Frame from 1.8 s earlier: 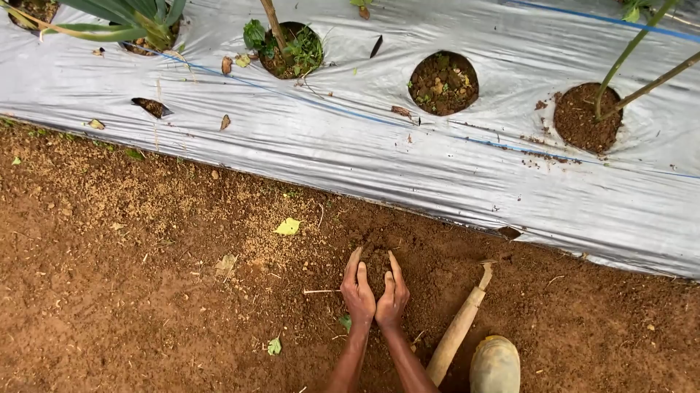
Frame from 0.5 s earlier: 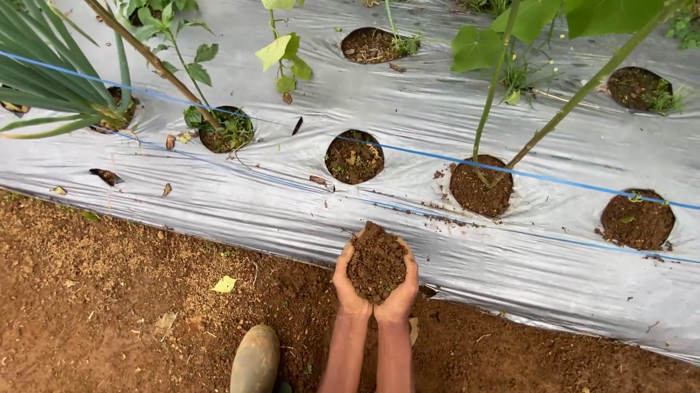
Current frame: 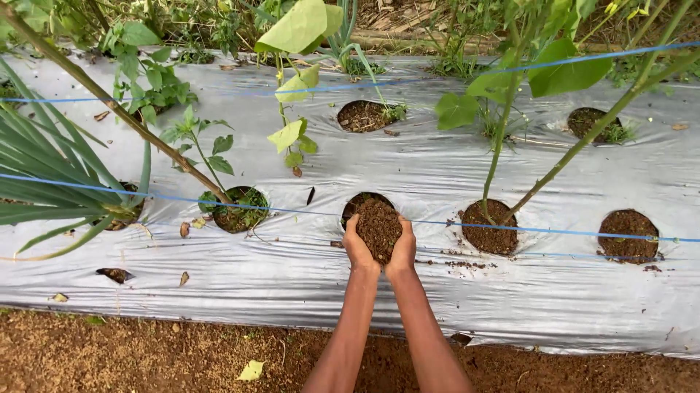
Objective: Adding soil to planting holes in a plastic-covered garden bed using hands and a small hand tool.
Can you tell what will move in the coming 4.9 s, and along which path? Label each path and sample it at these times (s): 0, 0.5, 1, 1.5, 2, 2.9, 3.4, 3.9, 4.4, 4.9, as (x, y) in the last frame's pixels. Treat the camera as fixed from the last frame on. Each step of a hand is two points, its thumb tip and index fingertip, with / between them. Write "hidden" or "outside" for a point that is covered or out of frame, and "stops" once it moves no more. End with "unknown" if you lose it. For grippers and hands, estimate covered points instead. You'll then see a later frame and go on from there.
handful of brown soil: (378, 227) (379, 193) (355, 212) (370, 220) (367, 218) (366, 219) (365, 212) stops
left hand: (357, 212)/(354, 217) (359, 183)/(359, 180) (348, 199)/(355, 183) (376, 216)/(375, 195) (366, 220)/(361, 194) (360, 226)/(357, 206) (348, 239)/(349, 225) (365, 227)/(361, 212) (355, 230)/(357, 227) (350, 215)/(355, 205)
right hand: (395, 210)/(391, 211) (404, 186)/(395, 180) (368, 196)/(363, 182) (384, 198)/(375, 184) (382, 202)/(375, 192) (380, 238)/(381, 220) (376, 259)/(370, 257) (372, 233)/(370, 222) (380, 247)/(373, 244) (397, 216)/(400, 204)

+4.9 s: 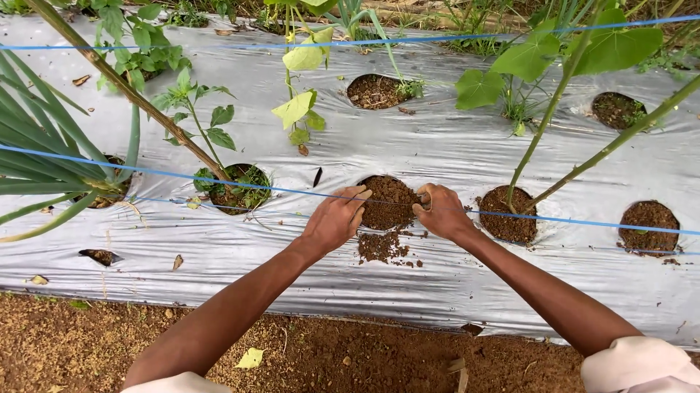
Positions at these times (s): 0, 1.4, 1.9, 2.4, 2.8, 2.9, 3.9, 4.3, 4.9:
left hand: (366, 206)/(371, 195) (382, 207)/(378, 185) (385, 231)/(383, 206) (382, 226)/(380, 198) (388, 222)/(380, 197) (387, 222)/(380, 198) (372, 270)/(356, 241) (370, 256)/(365, 231) (349, 235)/(359, 225)
right hand: (415, 208)/(418, 195) (397, 197)/(390, 188) (398, 190)/(392, 183) (386, 196)/(381, 190) (386, 201)/(385, 193) (390, 199)/(387, 189) (401, 191)/(398, 182) (394, 288)/(386, 282) (390, 277)/(370, 267)

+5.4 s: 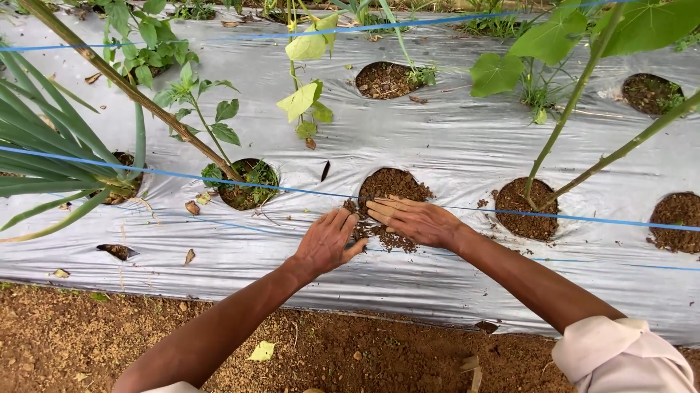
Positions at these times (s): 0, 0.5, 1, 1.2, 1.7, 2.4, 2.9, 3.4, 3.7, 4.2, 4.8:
left hand: (364, 240)/(356, 220) (357, 253)/(342, 258) (369, 272)/(387, 256) (375, 273)/(391, 237) (390, 253)/(393, 222) (389, 222)/(394, 193) (401, 234)/(390, 189) (382, 217)/(375, 184) (356, 241)/(350, 206) (369, 243)/(375, 214) (400, 249)/(390, 206)
right hand: (385, 225)/(373, 217) (414, 236)/(410, 228) (414, 262)/(391, 244) (420, 237)/(403, 215) (413, 224)/(414, 223) (410, 223)/(400, 199) (399, 206)/(401, 183) (392, 194)/(397, 169) (380, 202)/(388, 179) (407, 198)/(409, 194) (400, 213)/(404, 211)

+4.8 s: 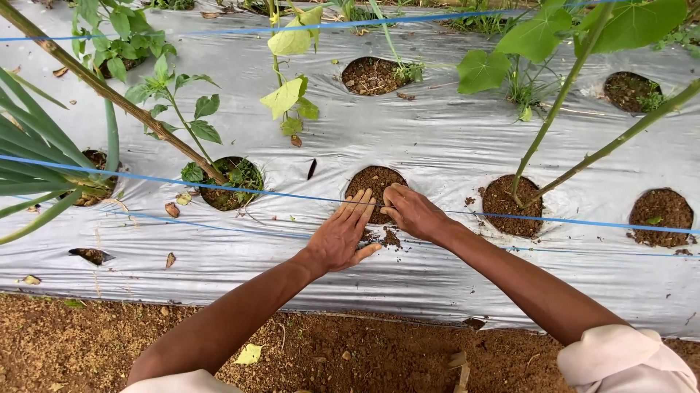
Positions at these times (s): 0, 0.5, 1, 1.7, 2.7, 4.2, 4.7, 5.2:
left hand: (385, 249)/(375, 205) (387, 266)/(389, 218) (384, 228)/(374, 203) (357, 232)/(352, 197) (388, 244)/(382, 203) (370, 231)/(362, 197) (377, 241)/(362, 201) (389, 232)/(374, 185)
right hand: (385, 211)/(389, 209) (390, 205)/(387, 193) (378, 228)/(380, 209) (361, 211)/(368, 186) (378, 217)/(385, 195) (390, 220)/(387, 202) (373, 226)/(382, 203) (378, 210)/(381, 191)

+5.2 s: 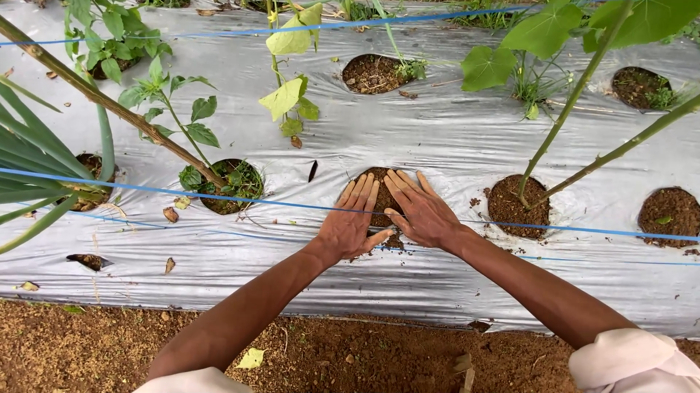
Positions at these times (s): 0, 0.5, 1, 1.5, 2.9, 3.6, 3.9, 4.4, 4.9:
left hand: (394, 235)/(378, 187) (394, 245)/(375, 195) (398, 257)/(380, 212) (384, 300)/(396, 260) (363, 271)/(345, 275) (306, 298)/(289, 295) (282, 271)/(277, 255) (284, 265)/(279, 259) (259, 245)/(256, 238)
right hand: (383, 213)/(385, 193) (377, 218)/(373, 187) (377, 221)/(386, 196) (394, 219)/(384, 191) (403, 308)/(380, 275) (340, 264)/(317, 237) (333, 305)/(306, 289) (327, 261)/(335, 249) (265, 243)/(274, 234)

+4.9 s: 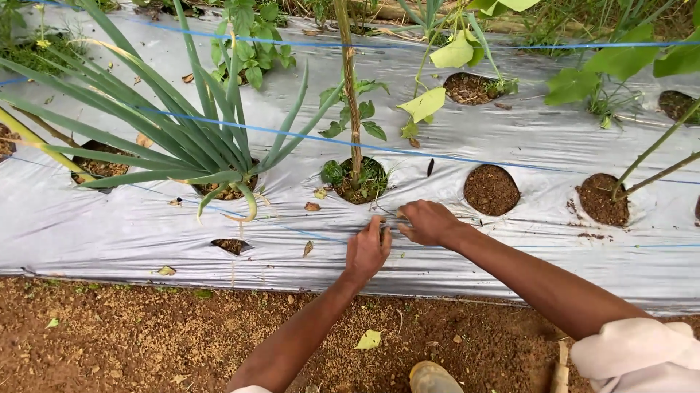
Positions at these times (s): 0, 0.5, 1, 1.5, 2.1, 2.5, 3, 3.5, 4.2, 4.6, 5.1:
bunch of small green weeds: (373, 182) (366, 178) (377, 179) (378, 166) (386, 151) (365, 183) (347, 191) stops
left hand: (388, 231)/(385, 225) (348, 209)/(342, 201) (375, 198)/(369, 188) (375, 193)/(370, 190) (367, 191)/(365, 196) (356, 189)/(360, 189) (339, 183)/(345, 194) (351, 178)/(336, 186) stops
right hand: (401, 228)/(402, 221) (366, 189)/(368, 171) (377, 175)/(374, 173) (375, 163)/(374, 164) (391, 151)/(385, 152) (370, 178)/(366, 180) (357, 192)/(342, 173) (376, 172)/(373, 169) (368, 167)/(367, 169) (370, 154)/(366, 155) (364, 173)/(361, 171)

